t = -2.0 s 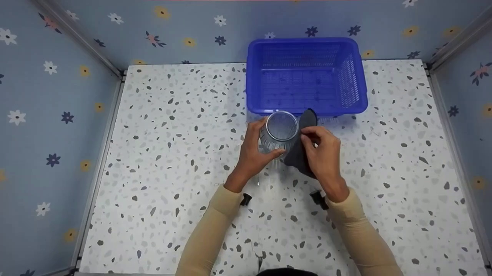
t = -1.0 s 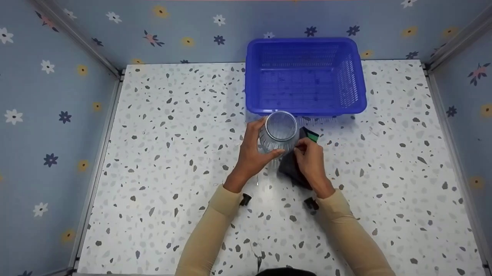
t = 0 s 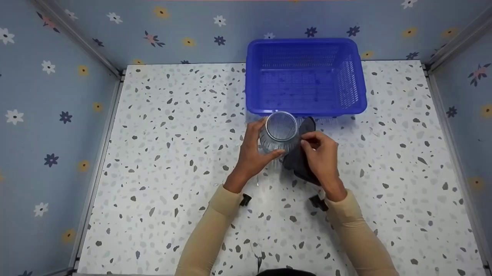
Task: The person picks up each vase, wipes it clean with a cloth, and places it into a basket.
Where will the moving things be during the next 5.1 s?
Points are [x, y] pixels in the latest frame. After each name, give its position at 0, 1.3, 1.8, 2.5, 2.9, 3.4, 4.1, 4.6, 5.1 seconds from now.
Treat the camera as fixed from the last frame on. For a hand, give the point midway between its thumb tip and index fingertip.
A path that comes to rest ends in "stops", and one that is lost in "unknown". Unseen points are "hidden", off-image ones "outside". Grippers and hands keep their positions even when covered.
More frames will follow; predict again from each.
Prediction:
dark grey cloth: [301, 152] [300, 150] [296, 162] [300, 150] [299, 146] [300, 151] [295, 164] [300, 153] [300, 148]
right hand: [296, 135] [297, 135] [290, 145] [296, 133] [293, 130] [296, 135] [289, 146] [296, 136] [295, 132]

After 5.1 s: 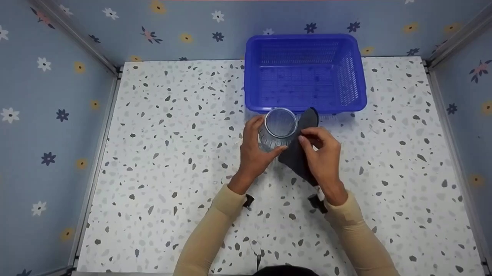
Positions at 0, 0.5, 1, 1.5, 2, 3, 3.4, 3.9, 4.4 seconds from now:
dark grey cloth: [299, 146] [300, 147] [297, 149] [298, 143] [297, 150] [292, 162] [295, 158] [298, 146] [298, 146]
right hand: [295, 130] [296, 132] [292, 132] [290, 129] [293, 133] [285, 145] [289, 141] [293, 131] [293, 130]

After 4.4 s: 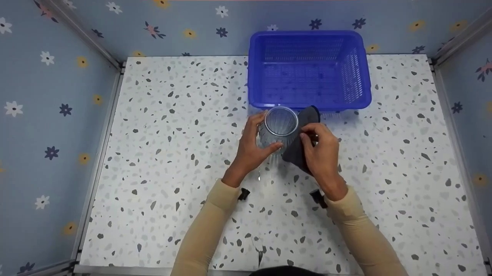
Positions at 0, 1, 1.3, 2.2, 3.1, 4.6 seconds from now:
dark grey cloth: [301, 143] [296, 158] [294, 161] [301, 143] [298, 149] [299, 142]
right hand: [297, 127] [290, 140] [287, 144] [297, 128] [295, 133] [295, 127]

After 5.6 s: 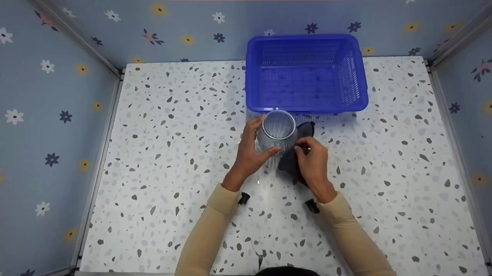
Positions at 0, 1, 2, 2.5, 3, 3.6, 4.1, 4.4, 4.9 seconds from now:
dark grey cloth: [295, 155] [297, 153] [296, 147] [294, 159] [293, 161] [299, 145] stops

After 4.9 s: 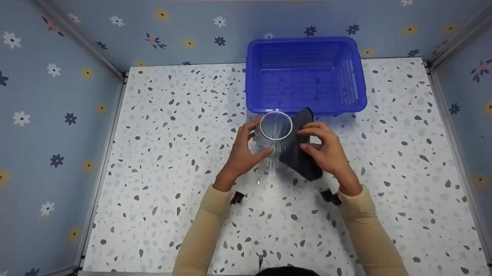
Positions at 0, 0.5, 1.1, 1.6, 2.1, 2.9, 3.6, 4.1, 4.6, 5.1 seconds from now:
dark grey cloth: [299, 146] [296, 148] [296, 146] [298, 146] [298, 147] [294, 155] [295, 149] [294, 154] [292, 158] [296, 149]
right hand: [294, 136] [291, 135] [290, 133] [290, 131] [291, 131] [289, 139] [289, 132] [289, 141] [286, 144] [292, 135]

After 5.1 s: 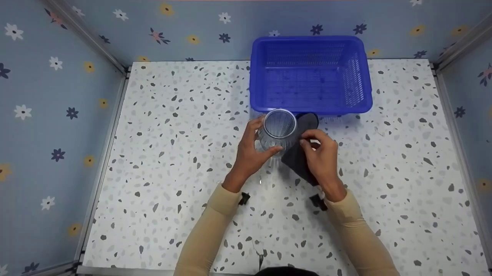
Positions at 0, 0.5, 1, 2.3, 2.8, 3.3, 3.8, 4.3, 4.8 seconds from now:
right hand: [296, 134] [295, 130] [296, 136] [296, 132] [295, 130] [296, 135] [289, 144] [293, 139] [293, 129]

